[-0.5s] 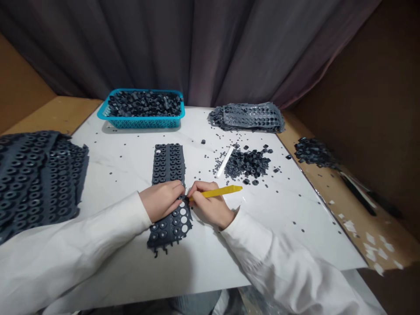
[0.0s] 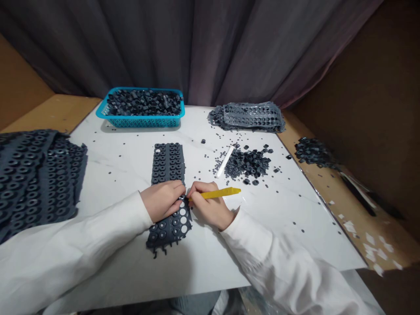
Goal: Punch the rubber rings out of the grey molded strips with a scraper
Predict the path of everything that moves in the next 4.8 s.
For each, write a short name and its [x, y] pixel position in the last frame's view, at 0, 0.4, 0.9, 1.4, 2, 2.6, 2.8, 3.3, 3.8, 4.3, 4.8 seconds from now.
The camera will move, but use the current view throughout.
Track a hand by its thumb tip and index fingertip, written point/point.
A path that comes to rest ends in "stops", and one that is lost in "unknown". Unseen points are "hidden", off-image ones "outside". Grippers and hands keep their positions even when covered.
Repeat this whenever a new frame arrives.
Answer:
yellow scraper: [215, 193] [216, 194] [222, 188] [218, 188] [216, 187] [215, 189] [216, 189] [215, 187] [219, 200] [195, 228] [190, 233]
handful of black rubber rings: hidden hidden [173, 185] [163, 182] hidden hidden hidden hidden [173, 176] [165, 150] [162, 102]
left hand: [180, 199]/[182, 199] [180, 196]/[181, 202] [176, 182]/[177, 182] [168, 177]/[170, 182] [183, 190]/[182, 192] [184, 187]/[183, 189] [182, 191]/[184, 191] [179, 173]/[178, 173] [181, 169]/[181, 173] [180, 154]/[179, 150] [164, 104]/[167, 101]
right hand: [193, 193]/[191, 203] [194, 193]/[191, 203] [199, 186]/[194, 190] [198, 188]/[200, 190] [196, 188]/[200, 190] [195, 189]/[198, 191] [195, 188]/[199, 191] [194, 188]/[199, 192] [200, 188]/[194, 185] [179, 237]/[186, 225] [184, 231]/[186, 233]

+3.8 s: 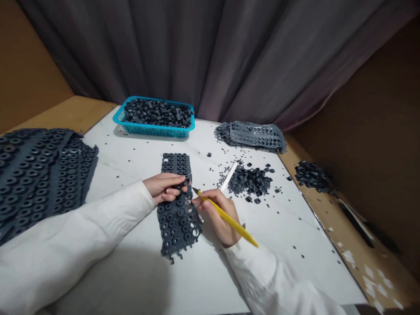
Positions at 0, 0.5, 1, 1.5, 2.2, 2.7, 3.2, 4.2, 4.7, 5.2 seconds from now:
yellow scraper: [225, 216] [197, 242] [192, 247] [186, 239] [188, 244] [230, 190] [216, 190] [215, 192] [214, 182] [212, 185]
handful of black rubber rings: [180, 186] [176, 161] [176, 114] [184, 112] hidden hidden hidden hidden hidden hidden
left hand: [189, 181]/[188, 184] [191, 167]/[188, 162] [177, 116]/[180, 114] [187, 113]/[188, 111] [183, 109]/[183, 108] [182, 197]/[184, 193] [184, 198]/[189, 194] [183, 175]/[182, 175] [183, 184]/[187, 184] [189, 191]/[187, 194]
right hand: [207, 202]/[201, 198] [181, 250]/[188, 238] [186, 245]/[188, 247] [179, 249]/[183, 249] [182, 253]/[184, 251] [216, 186]/[202, 185] [203, 189]/[198, 195] [201, 192]/[197, 197] [201, 183]/[197, 187] [201, 184]/[197, 191]

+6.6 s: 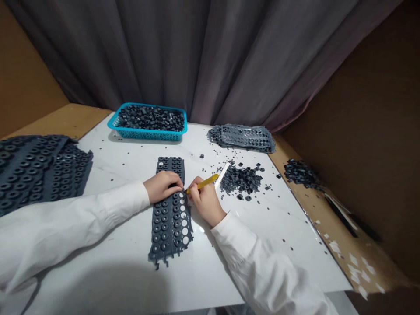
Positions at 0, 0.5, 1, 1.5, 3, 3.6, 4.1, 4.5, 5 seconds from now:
yellow scraper: [202, 184] [202, 184] [204, 184] [206, 185] [203, 183] [204, 172] [200, 173] [203, 172] [208, 174]
left hand: [183, 188]/[182, 191] [183, 188]/[182, 191] [185, 172]/[183, 173] [183, 184]/[185, 181] [181, 161]/[178, 164] [181, 181]/[185, 179] [184, 178]/[183, 179] [183, 181]/[184, 180] [183, 182]/[187, 180]
right hand: [194, 184]/[190, 191] [193, 185]/[190, 191] [192, 185]/[189, 191] [194, 185]/[191, 191] [193, 182]/[189, 187] [194, 173]/[190, 179] [192, 174]/[189, 180] [192, 173]/[191, 181] [196, 174]/[192, 179]

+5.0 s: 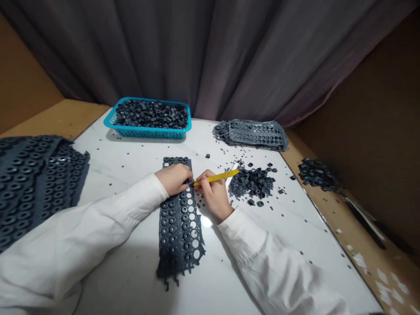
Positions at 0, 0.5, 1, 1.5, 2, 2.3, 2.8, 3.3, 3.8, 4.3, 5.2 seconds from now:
yellow scraper: [215, 178] [212, 178] [212, 178] [212, 179] [212, 180] [212, 179] [212, 179] [240, 163] [239, 162] [236, 164] [218, 170]
handful of black rubber rings: hidden hidden hidden [188, 163] [190, 163] [185, 166] [188, 172] [195, 194] [197, 188] [192, 159] [164, 107]
left hand: [187, 185]/[191, 183] [188, 184]/[188, 185] [191, 182]/[190, 184] [191, 162]/[190, 166] [192, 163]/[193, 162] [195, 175]/[199, 165] [188, 174]/[195, 172] [203, 200]/[201, 198] [211, 197]/[211, 194] [201, 154]/[201, 158] [164, 110]/[173, 101]
right hand: [202, 177]/[198, 183] [199, 178]/[197, 186] [200, 178]/[197, 185] [199, 178]/[196, 185] [200, 178]/[197, 186] [200, 178]/[197, 186] [200, 178]/[197, 186] [226, 152]/[218, 154] [227, 151]/[218, 156] [225, 153]/[216, 157] [207, 168]/[199, 172]

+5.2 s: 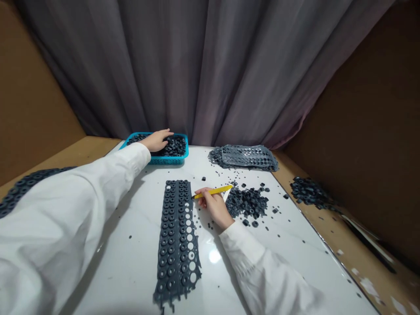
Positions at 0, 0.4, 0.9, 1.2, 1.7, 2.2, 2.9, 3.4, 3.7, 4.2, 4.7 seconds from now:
left hand: [167, 141]/[173, 134] [171, 143]/[174, 141] [188, 202]/[190, 202] [187, 199]/[189, 201] [190, 198]/[189, 200] [167, 168]/[163, 170] [176, 154]/[174, 154] [185, 184]/[186, 183] [188, 202]/[191, 200] [190, 199]/[187, 202] [185, 180]/[185, 181]

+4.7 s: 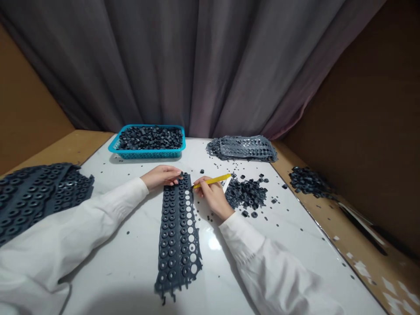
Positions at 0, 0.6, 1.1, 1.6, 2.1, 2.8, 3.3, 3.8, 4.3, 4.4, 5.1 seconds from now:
yellow scraper: [212, 181] [209, 174] [206, 177] [204, 176] [205, 176] [205, 177] [207, 177] [211, 179] [210, 180] [209, 180] [204, 178]
left hand: [182, 173]/[182, 175] [185, 187]/[191, 186] [187, 188]/[191, 186] [189, 185]/[188, 188] [188, 188]/[189, 188] [189, 185]/[187, 189] [190, 186]/[191, 189] [189, 188]/[193, 188] [190, 188]/[193, 188] [190, 188]/[192, 188] [191, 185]/[189, 188]

